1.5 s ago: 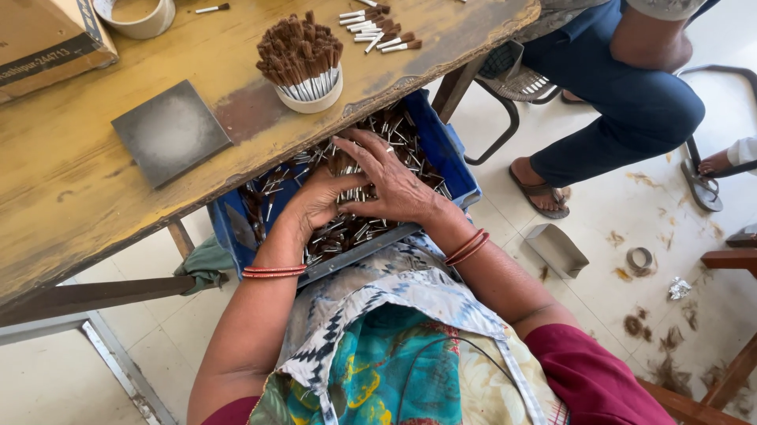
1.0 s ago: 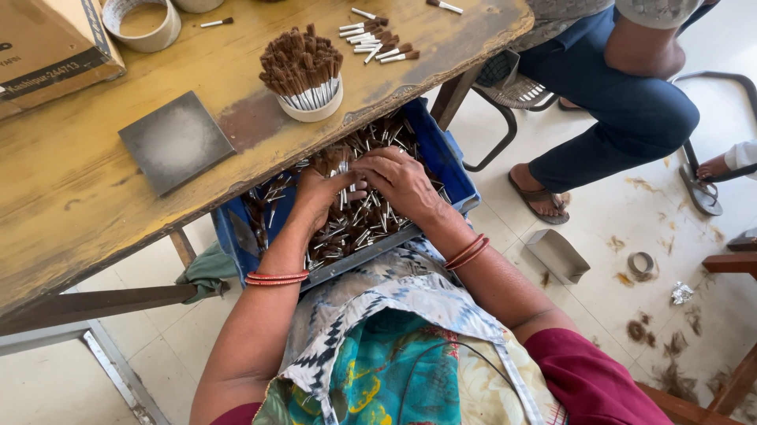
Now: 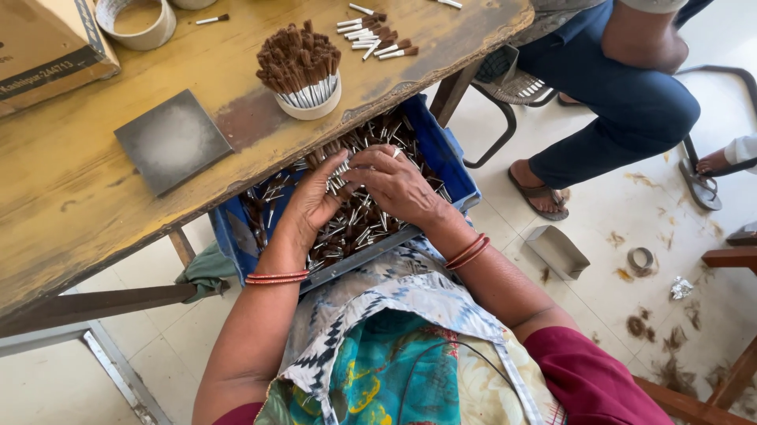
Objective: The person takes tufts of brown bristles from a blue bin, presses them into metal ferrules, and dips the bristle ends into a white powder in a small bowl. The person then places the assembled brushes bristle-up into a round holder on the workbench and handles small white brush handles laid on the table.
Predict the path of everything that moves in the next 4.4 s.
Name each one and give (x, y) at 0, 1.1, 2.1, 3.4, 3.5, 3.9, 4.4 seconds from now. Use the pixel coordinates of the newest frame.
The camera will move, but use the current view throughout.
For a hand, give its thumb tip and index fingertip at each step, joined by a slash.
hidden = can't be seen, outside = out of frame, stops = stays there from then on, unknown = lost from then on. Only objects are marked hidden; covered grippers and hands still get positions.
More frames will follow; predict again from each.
bunch of brown-bristled brush heads: (335, 169) (343, 185) (344, 186) (337, 170) (340, 175) (333, 167) (331, 170)
left hand: (342, 155)/(343, 150) (366, 192)/(371, 168) (363, 194)/(363, 171) (361, 180)/(360, 165) (363, 185)/(364, 167) (355, 178)/(357, 164) (343, 165)/(336, 146)
right hand: (362, 183)/(347, 170) (348, 215)/(330, 160) (353, 190)/(346, 178) (379, 171)/(355, 156) (368, 164)/(353, 149) (356, 185)/(347, 171) (365, 180)/(354, 170)

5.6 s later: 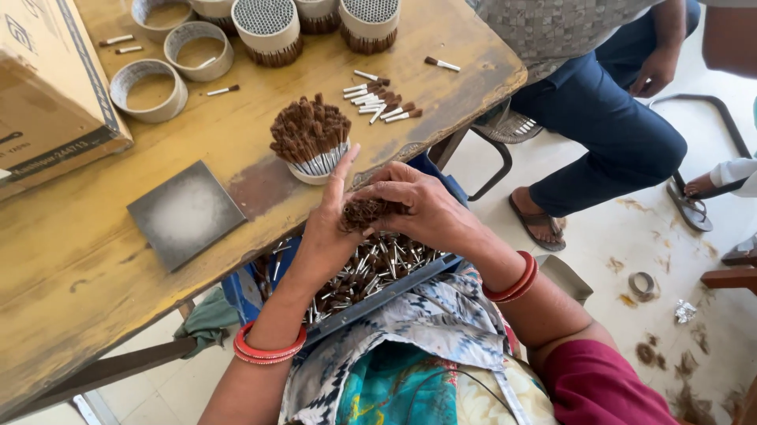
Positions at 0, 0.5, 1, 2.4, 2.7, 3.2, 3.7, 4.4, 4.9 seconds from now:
bunch of brown-bristled brush heads: (368, 214) (300, 177) (259, 141) (239, 156) (238, 157) (230, 159) (243, 157) (294, 182) (275, 170)
left hand: (379, 229)/(352, 147) (322, 179)/(321, 168) (279, 132)/(282, 135) (263, 143)/(272, 136) (262, 143)/(273, 137) (253, 143)/(265, 139) (267, 149)/(270, 145) (333, 187)/(283, 113) (291, 159)/(296, 147)
right hand: (371, 235)/(352, 200) (340, 171)/(335, 147) (319, 157)/(328, 135) (312, 169)/(319, 134) (315, 176)/(310, 146) (312, 187)/(311, 166) (303, 174)/(285, 157) (300, 203)/(276, 163) (329, 145)/(324, 128)

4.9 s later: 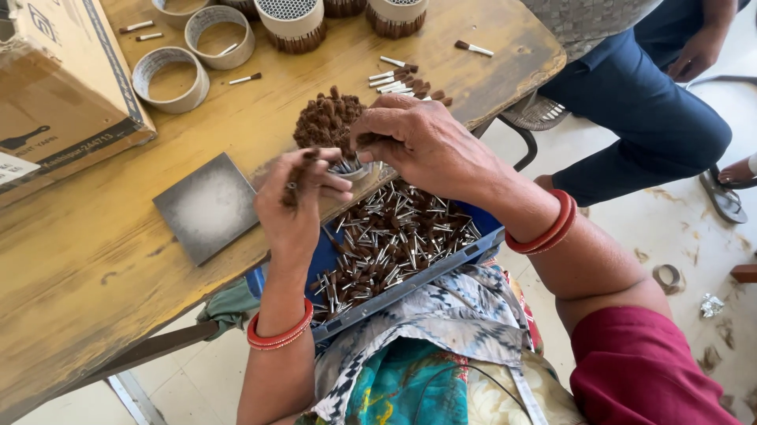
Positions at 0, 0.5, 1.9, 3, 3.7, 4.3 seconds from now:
bunch of brown-bristled brush heads: (300, 175) (283, 153) (304, 183) hidden hidden hidden
single brush head with metal ferrule: (474, 48) (474, 48) (474, 48) (474, 48) (474, 48) (459, 62)
left hand: (318, 164)/(323, 151) (296, 143)/(307, 156) (307, 161)/(312, 149) (370, 175)/(282, 92) (361, 164)/(298, 113) (392, 77)/(372, 51)
right hand: (358, 152)/(354, 134) (356, 167)/(343, 157) (295, 213)/(273, 156) (342, 166)/(311, 124) (442, 102)/(420, 53) (475, 55)/(472, 59)

